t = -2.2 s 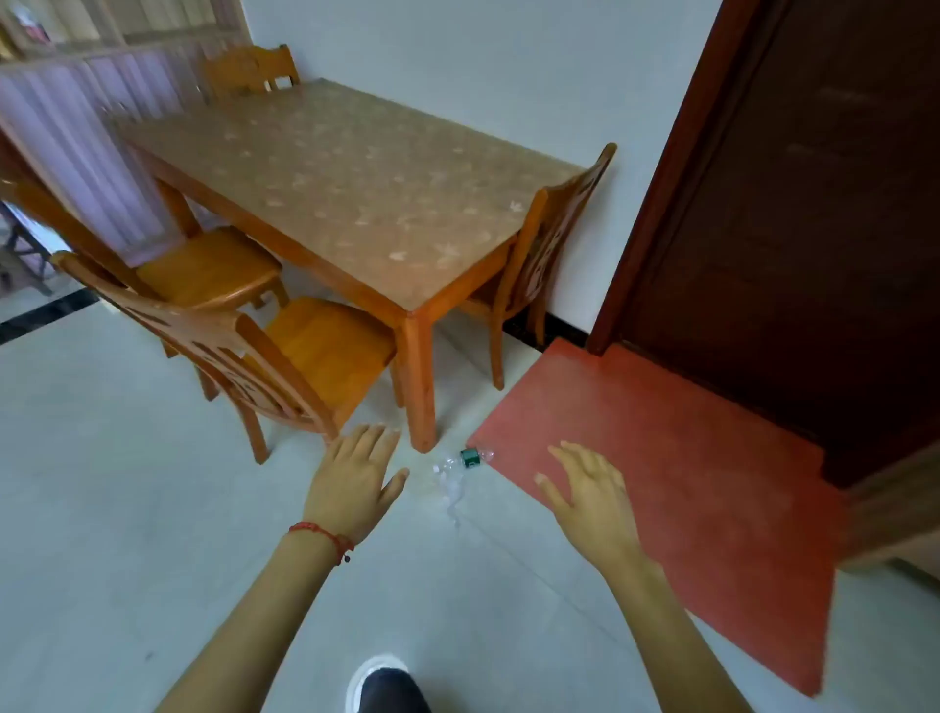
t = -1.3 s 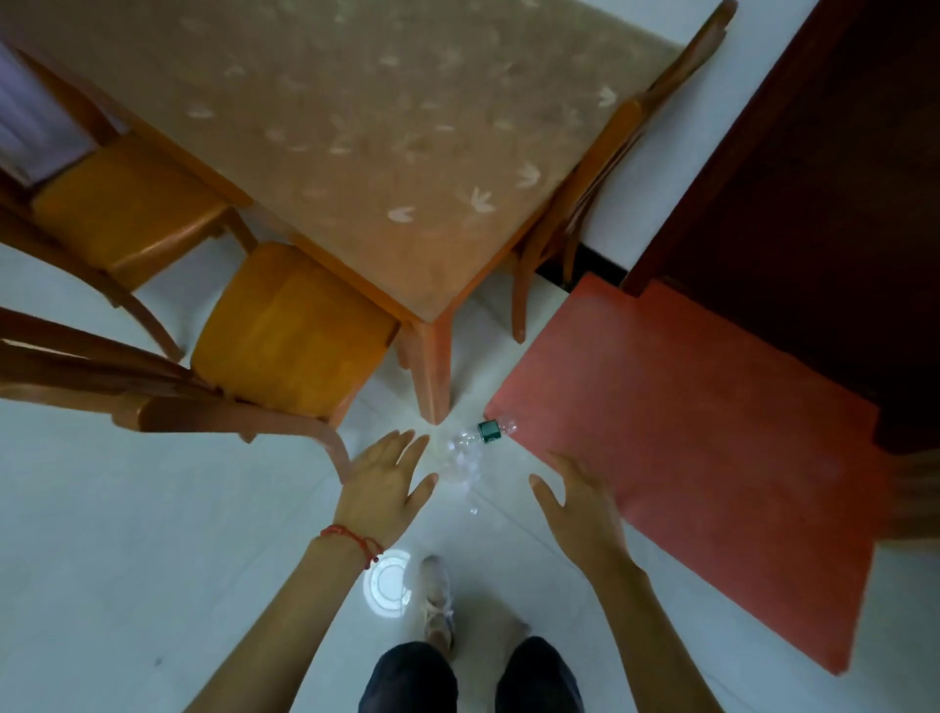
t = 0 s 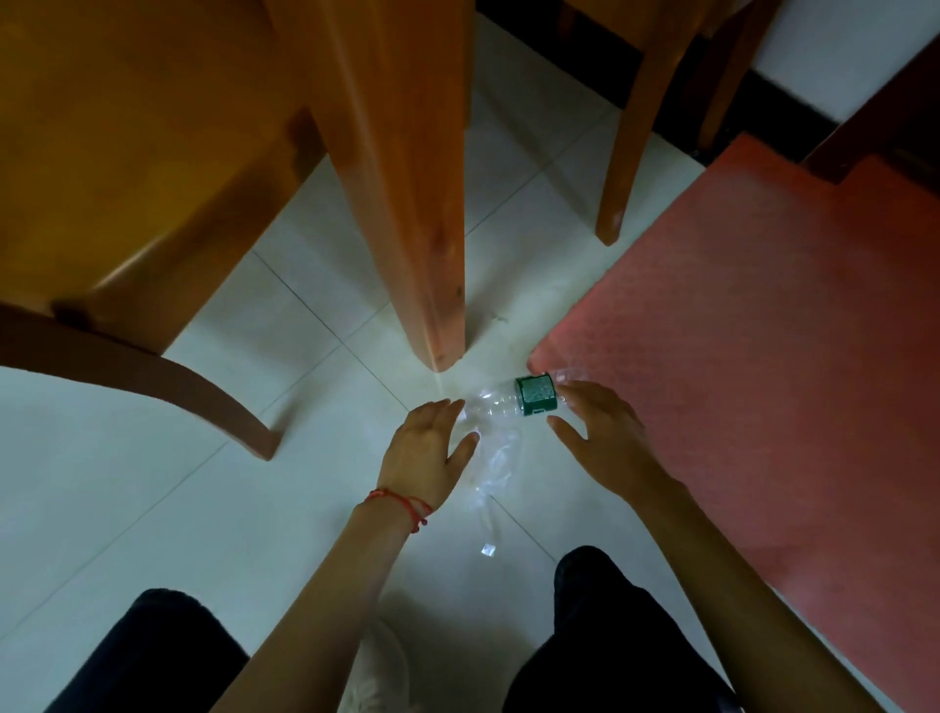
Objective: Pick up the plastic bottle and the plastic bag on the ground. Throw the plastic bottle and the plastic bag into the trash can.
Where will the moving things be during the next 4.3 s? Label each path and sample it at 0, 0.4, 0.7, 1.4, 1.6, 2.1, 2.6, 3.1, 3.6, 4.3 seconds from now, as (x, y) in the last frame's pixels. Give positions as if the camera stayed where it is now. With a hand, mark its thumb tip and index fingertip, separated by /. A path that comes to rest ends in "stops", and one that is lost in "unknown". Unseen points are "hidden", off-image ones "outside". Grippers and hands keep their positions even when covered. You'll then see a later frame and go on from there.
clear plastic bottle with green label: (526, 395) (526, 395) (523, 399) (555, 427) (567, 433) (574, 443) (566, 438) (565, 462) (645, 555) outside
clear plastic bag: (495, 459) (495, 459) (495, 459) (482, 458) (483, 459) (491, 467) (482, 430) (448, 455) (437, 567) hidden
left hand: (472, 432)/(459, 397) (452, 436)/(437, 411) (439, 443)/(425, 421) (465, 448)/(441, 433) (470, 454)/(437, 443) (470, 468)/(460, 467) (459, 433)/(447, 444) (418, 463)/(409, 472) (381, 593)/(362, 598) unknown
right hand: (553, 420)/(561, 390) (505, 410)/(505, 382) (502, 420)/(497, 378) (525, 414)/(535, 381) (538, 418)/(545, 385) (548, 428)/(557, 395) (542, 420)/(550, 396) (538, 439)/(554, 413) (601, 524)/(615, 465) unknown

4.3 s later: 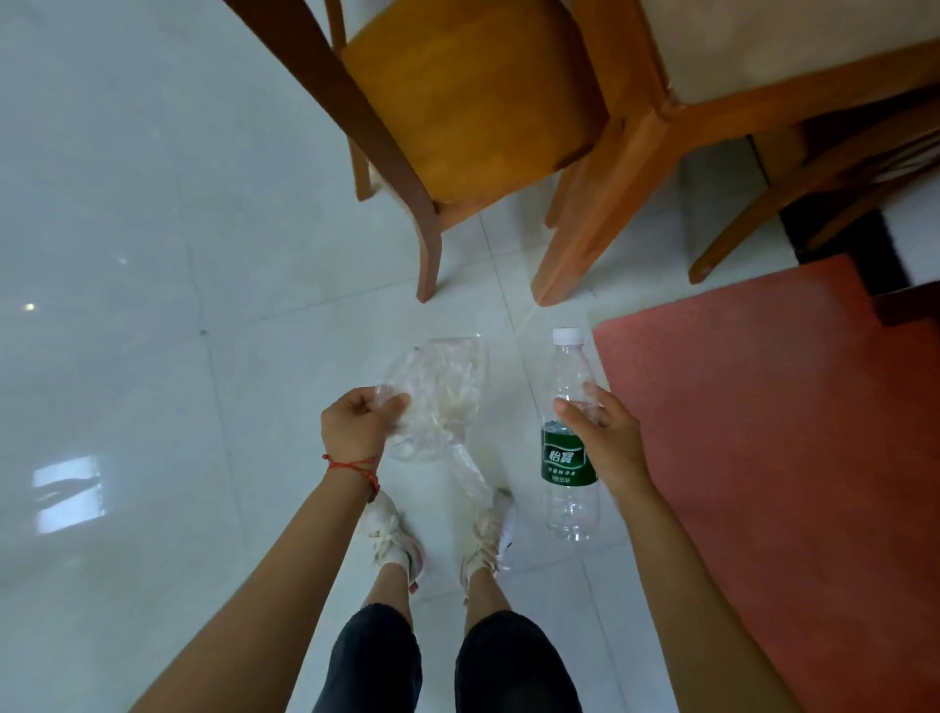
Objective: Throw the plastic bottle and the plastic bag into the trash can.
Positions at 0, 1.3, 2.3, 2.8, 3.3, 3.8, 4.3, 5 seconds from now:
clear plastic bottle with green label: (568, 435) (82, 311) outside outside outside outside outside outside
clear plastic bag: (436, 397) outside outside outside outside outside outside outside
left hand: (405, 393)/(394, 403) outside outside outside outside outside outside outside
right hand: (554, 403)/(575, 381) (12, 281)/(86, 245) outside outside outside outside outside outside

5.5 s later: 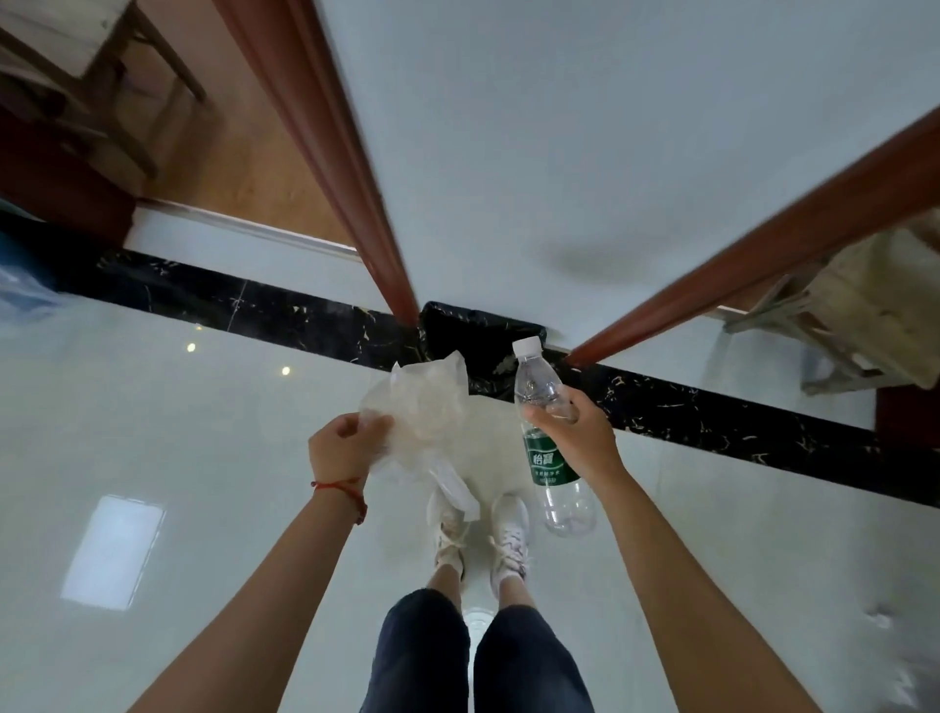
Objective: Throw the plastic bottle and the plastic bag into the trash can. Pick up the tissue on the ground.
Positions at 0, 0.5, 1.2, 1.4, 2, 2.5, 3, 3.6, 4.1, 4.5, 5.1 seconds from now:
clear plastic bottle with green label: (549, 440) (521, 397) (491, 351) hidden hidden hidden hidden hidden hidden hidden hidden
clear plastic bag: (423, 412) (433, 398) (418, 397) (434, 392) (464, 351) (468, 351) (468, 351) (468, 351) (468, 351) (468, 351) hidden
left hand: (385, 418)/(379, 437) (410, 393)/(406, 395) (400, 395)/(400, 398) (414, 390)/(412, 393) (447, 361)/(444, 363) (449, 398)/(442, 385) (480, 430)/(478, 399) (648, 501)/(640, 466) outside/(889, 683) outside outside
right hand: (523, 408)/(540, 391) (495, 378)/(508, 369) (479, 356)/(496, 333) (493, 393)/(504, 371) (518, 406)/(531, 385) (526, 416)/(539, 393) (552, 442)/(574, 418) (686, 566)/(721, 555) outside outside outside

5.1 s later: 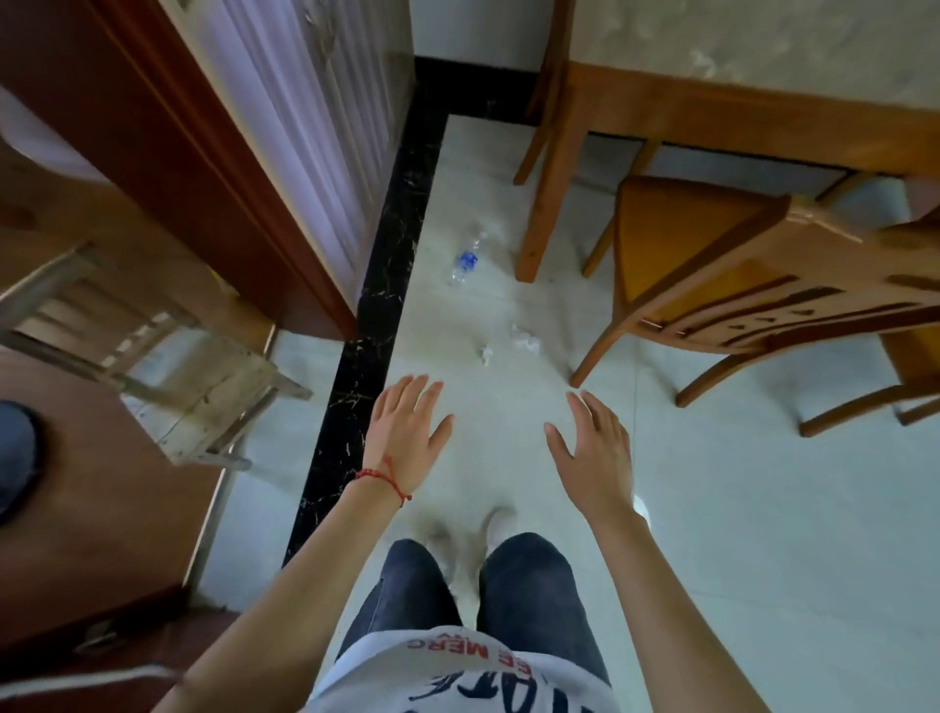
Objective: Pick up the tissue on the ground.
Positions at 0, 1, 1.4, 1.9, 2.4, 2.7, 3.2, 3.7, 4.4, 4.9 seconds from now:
small crumpled white tissue: (485, 354) (485, 354) (485, 354) (485, 354) (488, 350) (491, 354) (486, 346) (488, 342) (479, 312) (459, 262)
long crumpled white tissue: (524, 340) (524, 340) (524, 340) (524, 340) (524, 340) (524, 340) (519, 336) (524, 338) (521, 314) (525, 263)
left hand: (449, 413)/(434, 381) (487, 266)/(477, 251) (480, 295)/(473, 284) (490, 335)/(483, 328) (488, 350)/(486, 347) (493, 349)/(492, 352) (485, 342)/(484, 341) (487, 337)/(484, 337) (478, 306)/(475, 308) (458, 255)/(454, 257)
right hand: (549, 422)/(570, 393) (555, 279)/(567, 270) (535, 296)/(545, 285) (529, 330)/(536, 319) (530, 335)/(534, 325) (525, 337)/(529, 327) (519, 341)/(522, 332) (521, 336)/(522, 333) (515, 309)/(516, 309) (520, 258)/(520, 260)

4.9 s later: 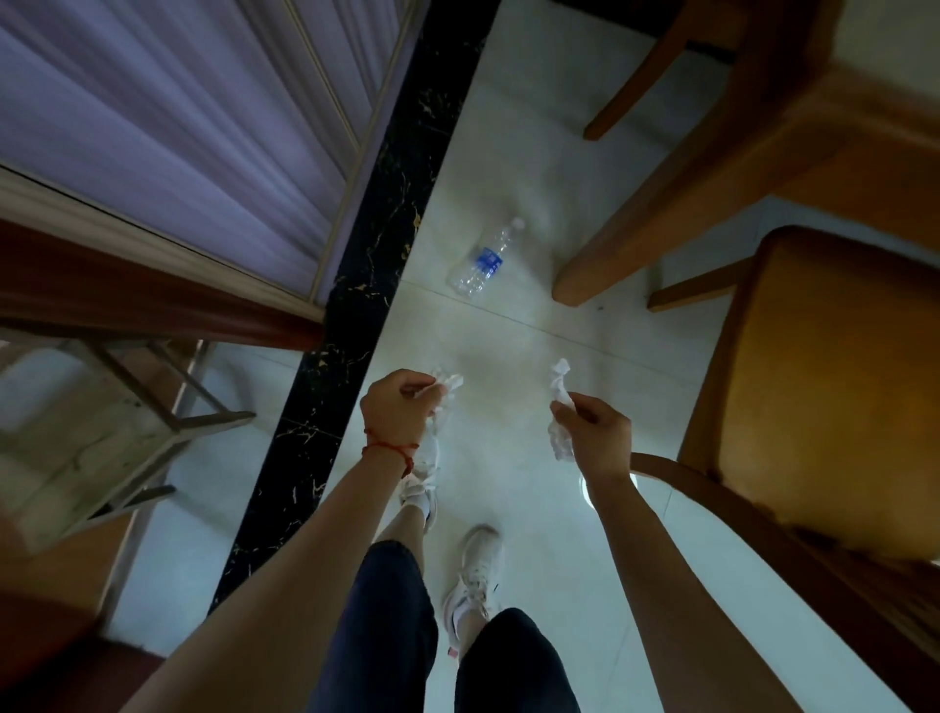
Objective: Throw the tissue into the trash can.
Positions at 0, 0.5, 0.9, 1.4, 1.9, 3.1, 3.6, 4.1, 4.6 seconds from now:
small crumpled white tissue: (444, 393) (378, 313) (362, 471) outside outside outside outside outside outside
long crumpled white tissue: (561, 409) (554, 343) (574, 353) (391, 503) outside outside outside outside outside
left hand: (442, 386)/(435, 386) (370, 298)/(360, 292) (339, 458)/(334, 460) outside outside outside outside outside outside
right hand: (554, 407)/(553, 405) (549, 336)/(550, 322) (573, 379)/(582, 377) (330, 612)/(335, 575) outside outside outside outside outside

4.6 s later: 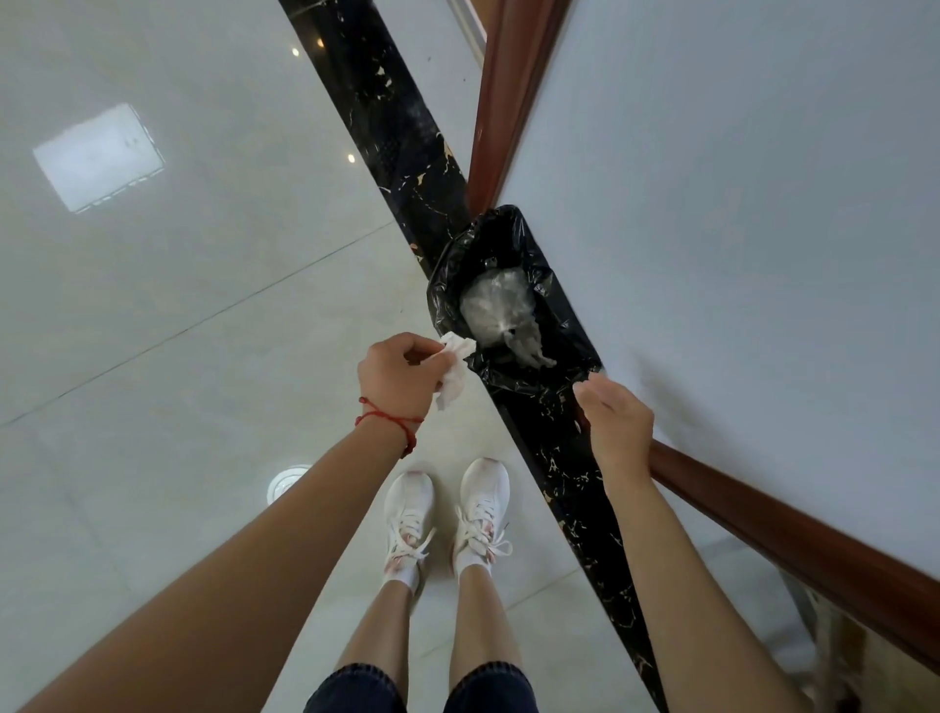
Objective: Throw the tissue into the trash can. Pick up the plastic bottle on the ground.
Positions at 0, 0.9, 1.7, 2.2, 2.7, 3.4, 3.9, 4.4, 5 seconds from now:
small crumpled white tissue: (452, 365) (492, 332) (492, 332) hidden hidden hidden hidden hidden hidden
left hand: (450, 351)/(448, 355) (436, 378)/(426, 361) (214, 583)/(241, 472) outside outside outside outside outside outside
right hand: (575, 391)/(578, 406) (580, 396)/(586, 379) outside/(579, 635) outside outside outside outside outside outside

